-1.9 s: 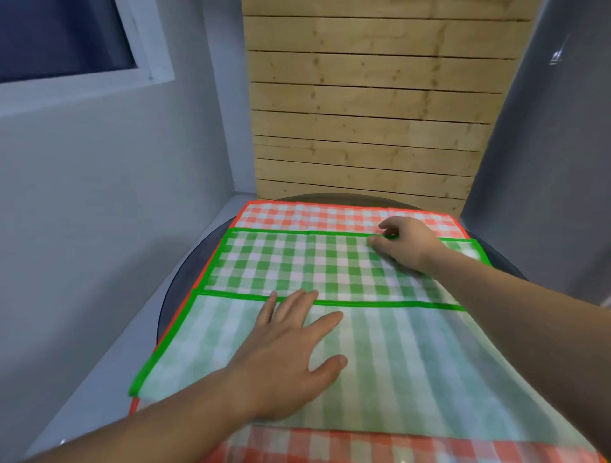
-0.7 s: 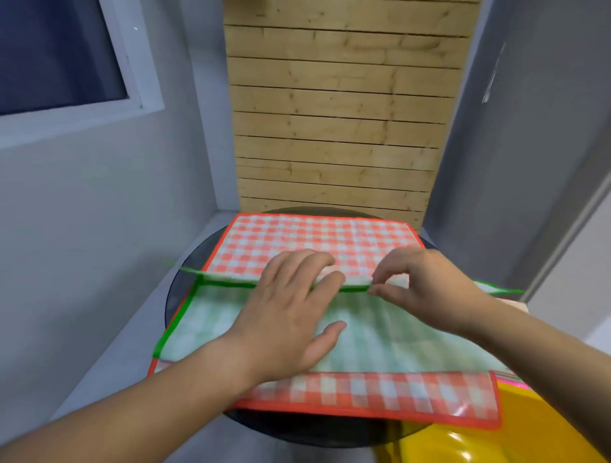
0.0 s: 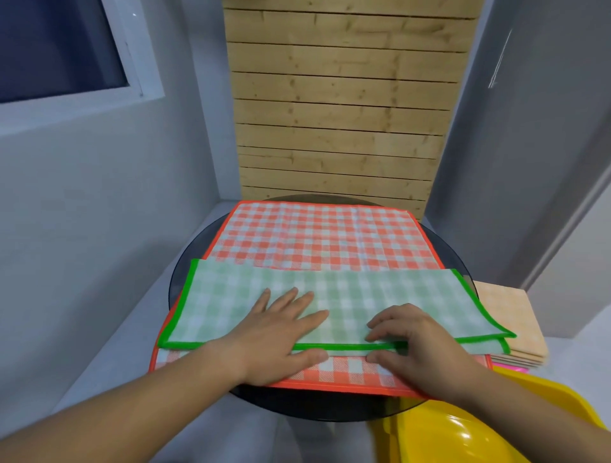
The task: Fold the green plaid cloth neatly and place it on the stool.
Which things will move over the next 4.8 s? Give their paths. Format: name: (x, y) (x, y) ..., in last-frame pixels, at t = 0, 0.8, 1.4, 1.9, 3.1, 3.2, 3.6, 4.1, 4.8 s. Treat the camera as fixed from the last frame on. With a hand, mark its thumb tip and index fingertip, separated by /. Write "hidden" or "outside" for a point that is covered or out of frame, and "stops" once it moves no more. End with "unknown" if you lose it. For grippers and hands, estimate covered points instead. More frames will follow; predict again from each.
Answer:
green plaid cloth: (329, 305) (314, 294) (326, 289) (328, 294) (330, 299) (330, 299) (330, 269) (335, 261) (334, 273)
left hand: (324, 353)/(328, 307) (283, 298)/(275, 280) (336, 347)/(324, 297) (332, 365)/(330, 314) (332, 441)/(341, 343) (325, 450)/(343, 339) (302, 335)/(314, 287) (306, 282)/(309, 270) (310, 301)/(310, 282)
right hand: (365, 355)/(362, 339) (381, 291)/(379, 294) (360, 287)/(357, 275) (351, 370)/(347, 351) (358, 428)/(364, 412) (360, 411)/(359, 398) (373, 279)/(372, 291) (363, 259)/(373, 244) (363, 298)/(362, 290)

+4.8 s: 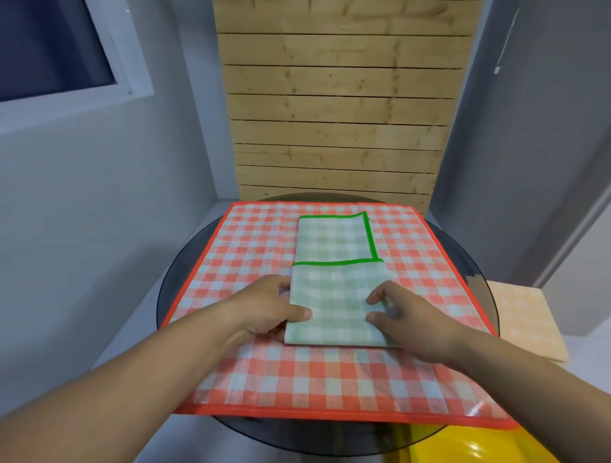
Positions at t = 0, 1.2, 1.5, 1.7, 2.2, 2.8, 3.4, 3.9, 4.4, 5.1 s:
green plaid cloth: (336, 281) (340, 283) (340, 282) (340, 278) (345, 275) (360, 276) (350, 286) stops
left hand: (310, 314)/(309, 291) (323, 349)/(323, 297) (327, 352)/(323, 297) (327, 360)/(321, 296) (319, 334)/(319, 292) (316, 292)/(313, 284) (341, 308)/(318, 270) (343, 311)/(313, 274) (315, 319)/(308, 275) (316, 284)/(305, 275)
right hand: (368, 309)/(367, 300) (381, 351)/(379, 320) (378, 349)/(373, 328) (379, 336)/(374, 332) (399, 301)/(389, 313) (408, 230)/(401, 238) (370, 305)/(379, 277) (361, 312)/(380, 283) (396, 323)/(384, 299) (388, 279)/(396, 268)

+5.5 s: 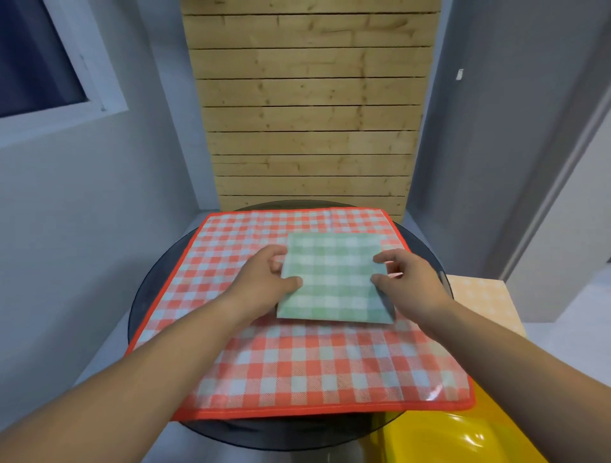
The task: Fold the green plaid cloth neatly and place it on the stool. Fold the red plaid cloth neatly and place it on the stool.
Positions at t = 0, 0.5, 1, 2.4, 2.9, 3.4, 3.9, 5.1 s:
green plaid cloth: (336, 276) (524, 264) (528, 300) (485, 301) stops
red plaid cloth: (298, 296) (298, 296) (298, 296) (298, 296) (298, 296) (295, 294) (295, 291) (306, 260)
left hand: (300, 279)/(288, 251) (477, 270)/(481, 250) (509, 300)/(492, 286) (458, 263)/(436, 242) (293, 379)/(299, 361) (292, 409)/(295, 363) (288, 405)/(292, 365) (283, 234)/(272, 242)
right hand: (374, 272)/(373, 257) (583, 265)/(578, 247) (565, 301)/(564, 288) (508, 267)/(502, 260) (329, 353)/(328, 348) (304, 428)/(307, 400) (313, 395)/(310, 393) (334, 228)/(344, 235)

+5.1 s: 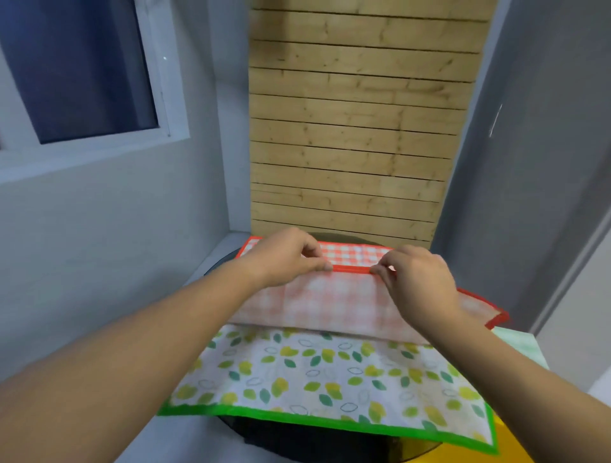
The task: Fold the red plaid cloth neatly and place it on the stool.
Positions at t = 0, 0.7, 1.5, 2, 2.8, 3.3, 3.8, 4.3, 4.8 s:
red plaid cloth: (339, 291) (330, 293) (330, 291) (329, 288) (330, 287) (330, 284) (331, 286) (329, 304) (322, 312)
left hand: (334, 266)/(323, 271) (323, 270)/(310, 277) (321, 269)/(314, 274) (315, 307)/(316, 290) (316, 304)/(311, 285) (321, 308)/(316, 300) (331, 313)/(324, 313) (325, 309)/(317, 286) (326, 309)/(316, 282)
right hand: (377, 266)/(385, 273) (354, 273)/(359, 281) (326, 301)/(332, 289) (324, 311)/(333, 289) (331, 314)/(337, 291) (369, 325)/(373, 317) (357, 325)/(355, 330) (357, 284)/(357, 288) (337, 261)/(348, 252)

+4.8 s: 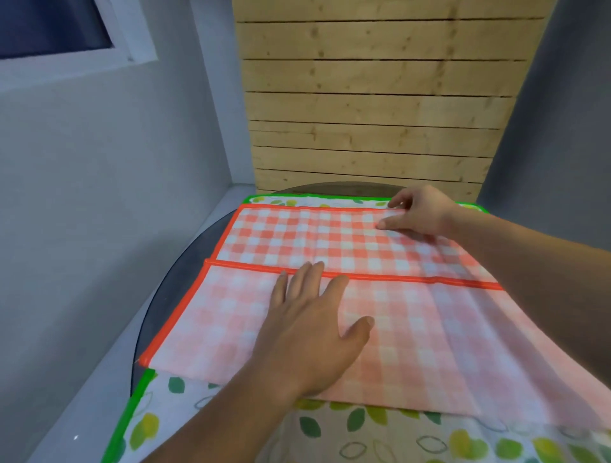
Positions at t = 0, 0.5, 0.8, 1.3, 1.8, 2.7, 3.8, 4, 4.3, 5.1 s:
red plaid cloth: (353, 291) (364, 286) (387, 287) (397, 348) (388, 342) (384, 339) (398, 377) (411, 394) (419, 422) (432, 421)
left hand: (372, 313)/(350, 265) (370, 314)/(349, 268) (363, 302)/(351, 258) (385, 388)/(379, 312) (368, 398)/(372, 335) (318, 318)/(314, 282) (371, 408)/(337, 349) outside outside outside/(422, 442)
right hand: (375, 225)/(389, 209) (390, 197)/(399, 203) (418, 194)/(432, 207) (451, 390)/(456, 388) (436, 415)/(436, 417) (385, 403)/(378, 400) (458, 360)/(453, 322) outside outside outside

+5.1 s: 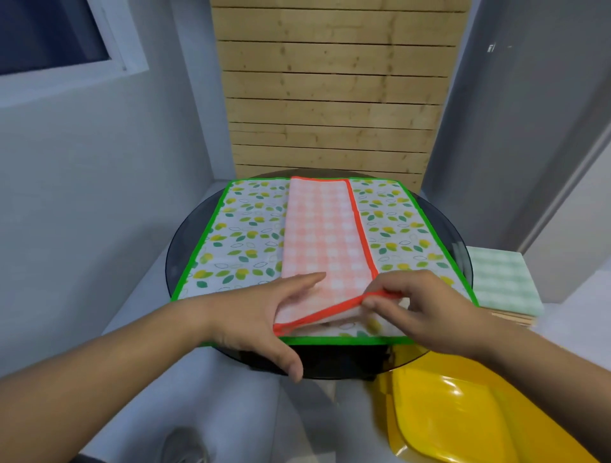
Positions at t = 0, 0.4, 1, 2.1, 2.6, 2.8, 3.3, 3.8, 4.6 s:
red plaid cloth: (325, 250) (327, 227) (327, 230) (322, 232) (323, 232) (324, 233) (323, 231) (321, 226) (331, 237)
left hand: (300, 378)/(326, 271) (306, 288)/(309, 248) (304, 252)/(305, 246) (326, 270)/(302, 250) (318, 274)/(302, 243) (307, 277)/(297, 244) (313, 291)/(308, 255) (315, 296)/(306, 246) (298, 264)/(301, 248)
right hand: (365, 299)/(362, 307) (360, 214)/(362, 231) (360, 252)/(377, 210) (345, 268)/(353, 245) (344, 273)/(353, 253) (369, 275)/(361, 260) (355, 286)/(358, 271) (358, 264)/(357, 267) (373, 196)/(367, 211)

